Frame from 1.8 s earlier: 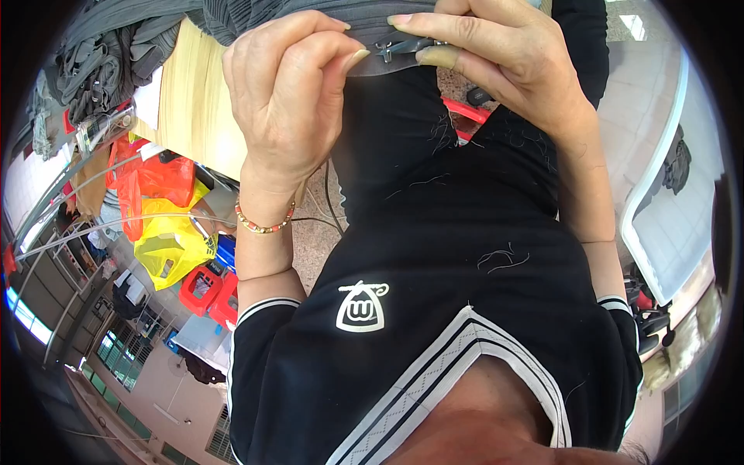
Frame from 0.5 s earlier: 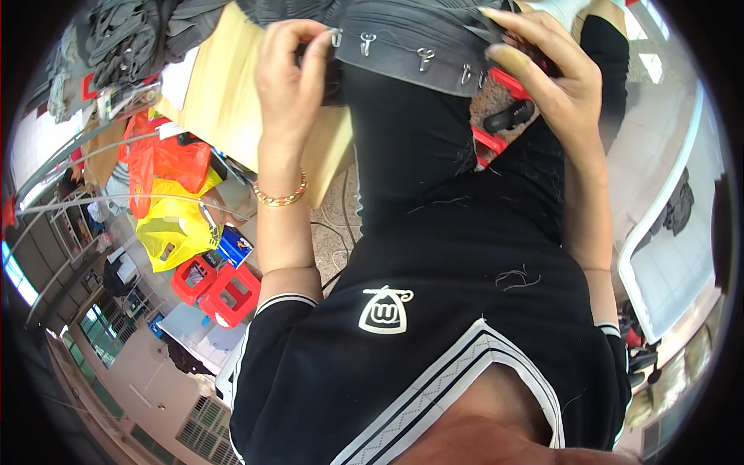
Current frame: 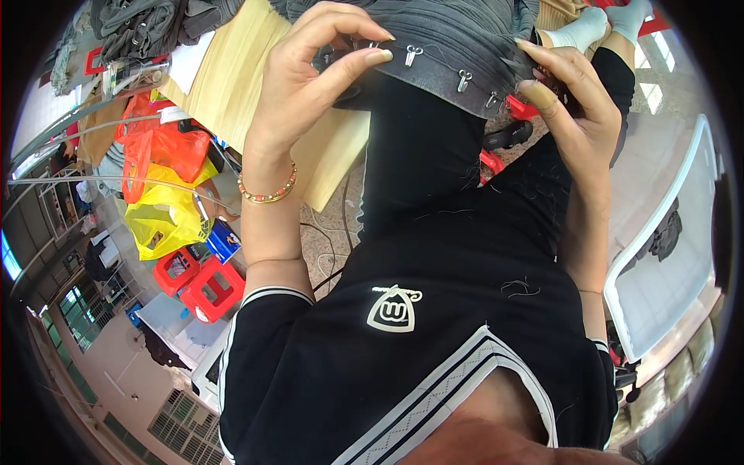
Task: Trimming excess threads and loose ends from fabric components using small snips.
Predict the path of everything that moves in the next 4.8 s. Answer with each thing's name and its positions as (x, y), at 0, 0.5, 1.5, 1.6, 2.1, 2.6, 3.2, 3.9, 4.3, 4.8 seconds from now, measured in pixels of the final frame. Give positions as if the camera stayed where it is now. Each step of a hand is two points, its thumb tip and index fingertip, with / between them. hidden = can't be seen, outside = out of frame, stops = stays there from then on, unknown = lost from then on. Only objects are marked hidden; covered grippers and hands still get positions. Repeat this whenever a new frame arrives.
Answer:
grey pleated garment with metal hooks: (439, 37) (423, 42) (432, 55) (432, 55) (476, 57) (462, 54) (457, 66) (454, 60) (462, 62) (465, 63)
red-handled thread snips: (539, 70) (504, 54) (446, 45) (449, 45) (549, 63) (501, 86) (495, 85) (542, 82) (513, 99) (497, 93)
left hand: (368, 55)/(376, 39) (382, 51)/(373, 48) (382, 35)/(377, 28) (380, 28)/(373, 21) (434, 76)/(463, 34) (424, 53)/(439, 42) (433, 46)/(438, 37) (403, 57)/(415, 24) (423, 70)/(441, 60) (439, 60)/(448, 54)
right hand: (519, 89)/(518, 46) (500, 79)/(482, 25) (464, 63)/(447, 24) (470, 62)/(455, 22) (539, 84)/(535, 37) (501, 103)/(493, 52) (498, 101)/(485, 61) (525, 102)/(531, 55) (504, 118)/(504, 62) (494, 113)/(485, 61)

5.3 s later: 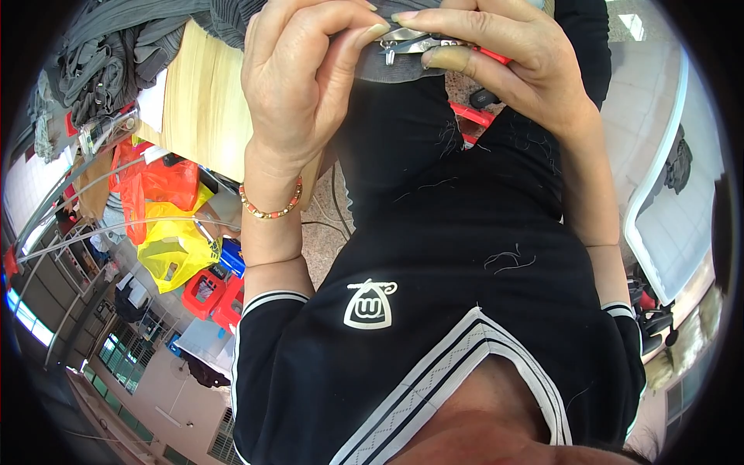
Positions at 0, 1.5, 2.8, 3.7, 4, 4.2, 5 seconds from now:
grey pleated garment with metal hooks: (386, 17) (368, 23) (399, 18) (395, 16) (396, 18) (393, 14) (387, 24)
red-handled thread snips: (428, 41) hidden (456, 43) (453, 39) (448, 39) (451, 39) (445, 33)
left hand: (361, 24)/(364, 14) (277, 17)/(286, 6) (373, 41)/(379, 24) (371, 39)/(375, 25) (367, 33)/(372, 22) (362, 32)/(373, 21) (360, 20)/(372, 4)
right hand: (435, 67)/(404, 12) outside (454, 67)/(427, 11) (441, 53)/(439, 14) (452, 61)/(425, 13) (453, 59)/(425, 8) (446, 55)/(416, 8)

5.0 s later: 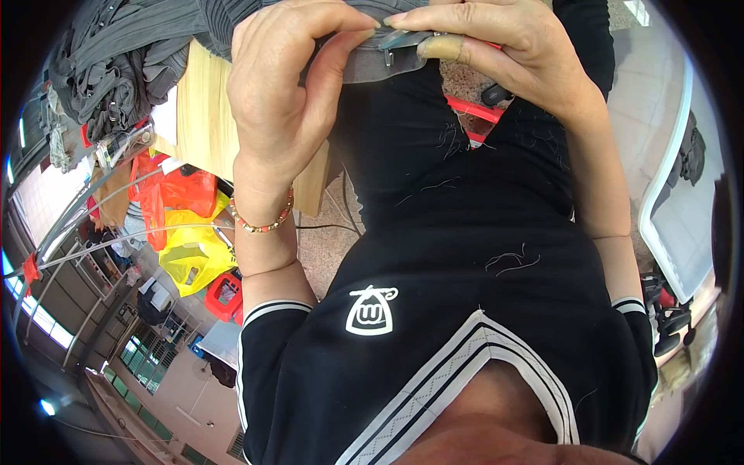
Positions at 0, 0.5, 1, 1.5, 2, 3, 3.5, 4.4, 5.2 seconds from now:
grey pleated garment with metal hooks: (370, 35) (348, 22) (342, 40) (363, 21) (337, 27) (351, 16) (344, 16) (357, 30) (365, 30)
red-handled thread snips: (425, 37) (410, 26) (377, 24) (418, 9) outside (464, 32) (476, 33) (438, 44) (435, 47)
left hand: (343, 33)/(350, 18) (283, 29)/(268, 12) (294, 31)/(278, 12) (275, 20)/outside (280, 28)/(285, 15) (388, 67)/(406, 34) (386, 78)/(415, 60) (362, 66)/(367, 47) (353, 48)/(354, 37)
right hand: (430, 60)/(392, 17) (419, 49)/(383, 3) (377, 32)/(348, 0) outside (459, 20)/outside (475, 76)/(463, 31) (491, 79)/(478, 30) (442, 69)/(414, 15) (440, 72)/(410, 19)

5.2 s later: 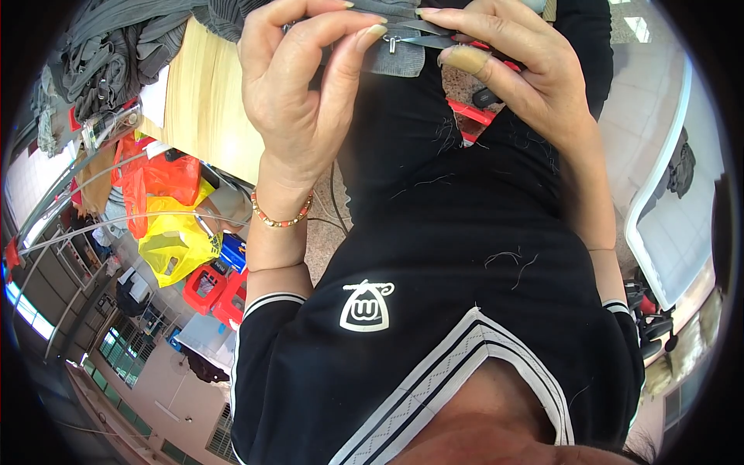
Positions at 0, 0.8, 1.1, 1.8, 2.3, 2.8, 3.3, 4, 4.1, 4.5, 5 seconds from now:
grey pleated garment with metal hooks: (378, 14) (380, 27) (357, 5) outside outside outside outside outside outside outside outside
red-handled thread snips: (448, 38) (433, 32) (492, 6) outside outside outside outside outside outside outside outside
left hand: (363, 32)/(365, 20) outside (360, 61)/(364, 14) outside outside outside outside outside outside outside outside
right hand: (449, 64)/(426, 8) (442, 55)/(422, 12) (491, 21)/outside (494, 1)/outside outside (488, 9)/outside (481, 4)/outside outside outside outside outside

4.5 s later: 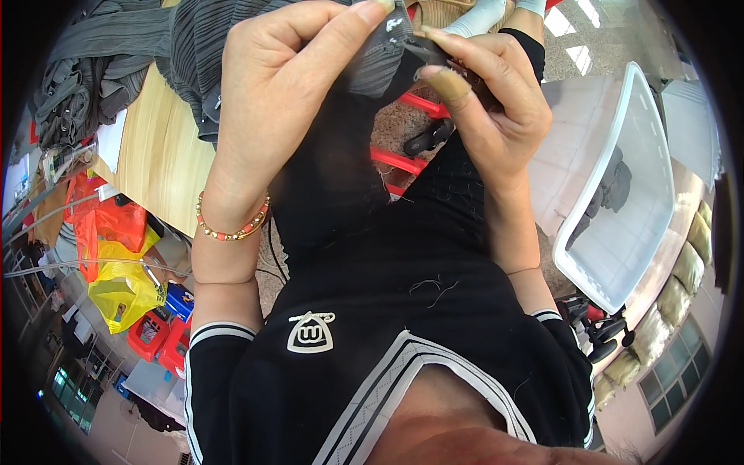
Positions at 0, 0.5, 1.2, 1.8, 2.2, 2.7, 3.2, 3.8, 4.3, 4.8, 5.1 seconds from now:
grey pleated garment with metal hooks: (370, 60) (368, 61) (331, 58) (348, 65) (329, 84) (340, 71) (357, 69) (347, 77) (328, 91) (297, 106) (294, 104)
red-handled thread snips: (442, 60) (434, 64) (456, 18) (535, 35) (452, 44) (450, 61) (442, 75) (401, 94) (407, 85) (391, 107) (393, 94)
left hand: (343, 20)/(359, 10) (338, 18)/(356, 8) (288, 4)/(365, 28) (274, 70)/(302, 65) (286, 108)/(295, 81) (324, 113)/(324, 89) (335, 98)/(331, 92) (336, 70)/(330, 67) (280, 62)/(278, 52) (225, 122)/(228, 117) (228, 116)/(234, 106)
right hand: (411, 80)/(427, 34) (402, 82)/(419, 35) (400, 28)/(400, 11) (505, 27)/(491, 31) (419, 57)/(418, 61) (416, 61)/(407, 59) (423, 92)/(427, 82) (394, 111)/(389, 70) (397, 105)/(395, 70) (382, 126)/(369, 88) (381, 115)/(371, 76)

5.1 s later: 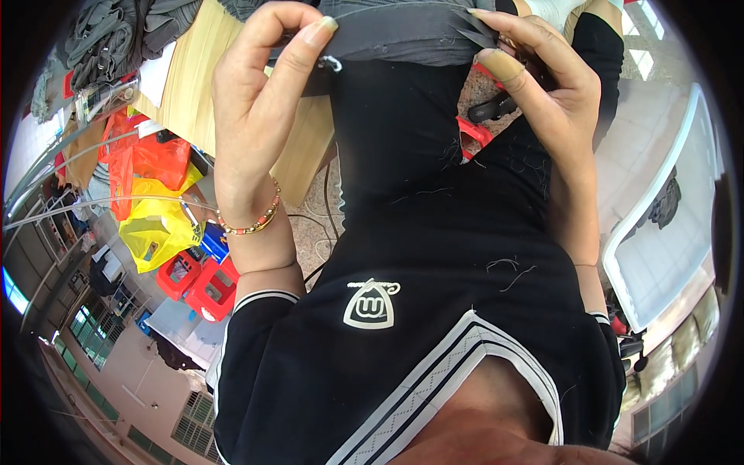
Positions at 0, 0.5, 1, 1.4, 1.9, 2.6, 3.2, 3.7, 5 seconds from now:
grey pleated garment with metal hooks: (389, 33) (427, 14) (407, 8) (402, 6) (401, 6) (401, 5) (411, 15) (446, 23) (419, 14)
red-handled thread snips: (498, 44) (535, 43) (494, 53) (485, 58) (486, 54) (483, 47) (503, 46) (536, 46) (542, 31)
left hand: (308, 35)/(315, 26) (347, 0)/outside (315, 2)/outside (313, 4)/outside (313, 4)/outside outside outside outside (422, 9)/outside
right hand: (482, 64)/(476, 21) (510, 52)/(513, 11) (471, 67)/(471, 28) (466, 75)/(467, 35) (469, 72)/(467, 33) (470, 65)/(462, 29) (492, 58)/(485, 29) (523, 62)/(526, 30) (485, 27)/(480, 15)

